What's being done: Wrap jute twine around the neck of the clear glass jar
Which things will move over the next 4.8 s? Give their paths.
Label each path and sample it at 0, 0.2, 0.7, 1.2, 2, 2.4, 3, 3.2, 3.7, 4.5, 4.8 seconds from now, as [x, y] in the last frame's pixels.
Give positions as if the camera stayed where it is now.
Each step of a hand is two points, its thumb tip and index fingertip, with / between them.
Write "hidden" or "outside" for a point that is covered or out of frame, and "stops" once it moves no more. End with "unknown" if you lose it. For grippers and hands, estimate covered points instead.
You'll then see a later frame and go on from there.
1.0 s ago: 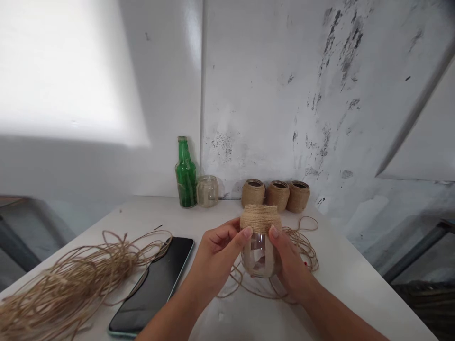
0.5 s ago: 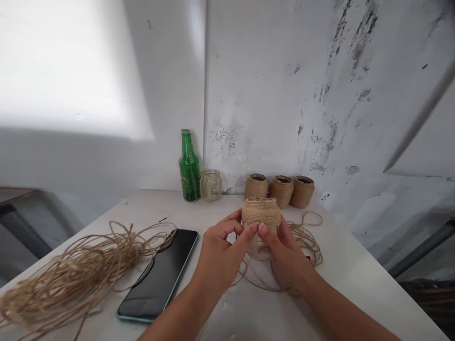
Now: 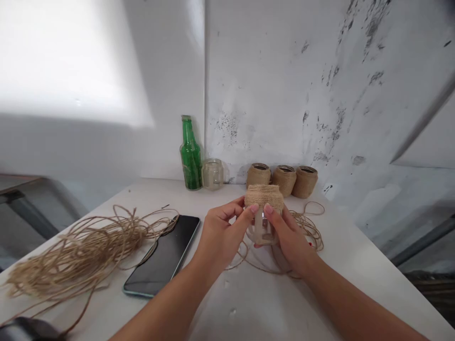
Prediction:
working length of jute twine: [306, 229] [308, 228] [310, 223] [314, 226] [312, 223] stops
right hand: [265, 204]/[259, 201] [264, 203]/[259, 201] [266, 202]/[260, 197] [267, 201]/[255, 202] [266, 199]/[255, 202] [272, 200]/[255, 201] [265, 201]/[261, 191] [266, 202]/[261, 192] [272, 200]/[260, 199] stops

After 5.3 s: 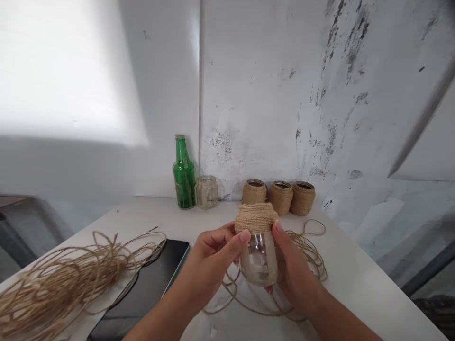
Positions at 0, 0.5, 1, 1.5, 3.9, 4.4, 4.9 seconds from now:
right hand: [270, 219]/[244, 228] [258, 225]/[251, 216] [263, 222]/[252, 219] [270, 222]/[248, 222] [262, 226]/[251, 227] [273, 226]/[250, 225] [260, 227]/[249, 219]

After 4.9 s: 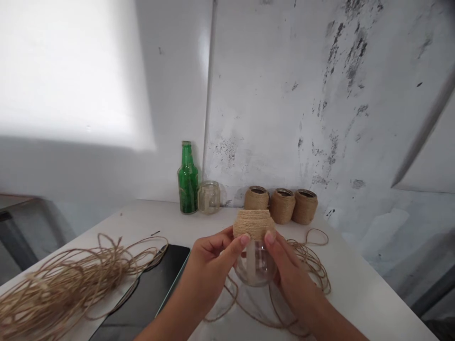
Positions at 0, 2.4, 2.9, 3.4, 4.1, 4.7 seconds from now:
left hand: [252, 235]/[234, 271] [252, 236]/[237, 267] [251, 233]/[239, 261] [250, 232]/[236, 264] [250, 237]/[238, 265] [252, 234]/[231, 268]

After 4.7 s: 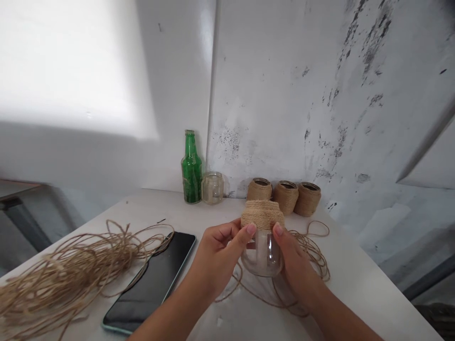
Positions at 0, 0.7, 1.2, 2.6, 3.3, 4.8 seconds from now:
right hand: [272, 222]/[255, 223] [273, 223]/[259, 217] [281, 221]/[253, 219] unknown

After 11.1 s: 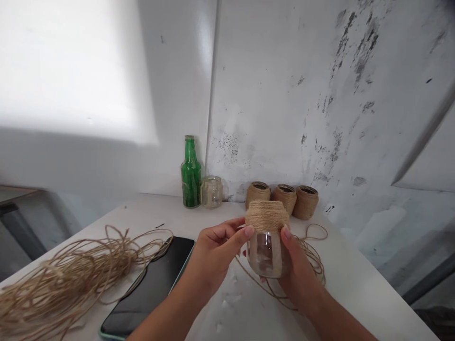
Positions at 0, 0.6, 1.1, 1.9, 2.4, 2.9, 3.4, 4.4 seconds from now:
left hand: [257, 226]/[240, 255] [263, 231]/[241, 260] [259, 231]/[239, 262] [259, 231]/[241, 262] [258, 231]/[242, 261] [258, 233]/[245, 261] [266, 237]/[247, 265] [258, 233]/[250, 256]
right hand: [279, 224]/[256, 231] [282, 223]/[256, 229] [272, 228]/[259, 222] [283, 224]/[256, 229] [270, 226]/[258, 223] [271, 230]/[261, 228] [283, 236]/[261, 229] [268, 229]/[261, 229]

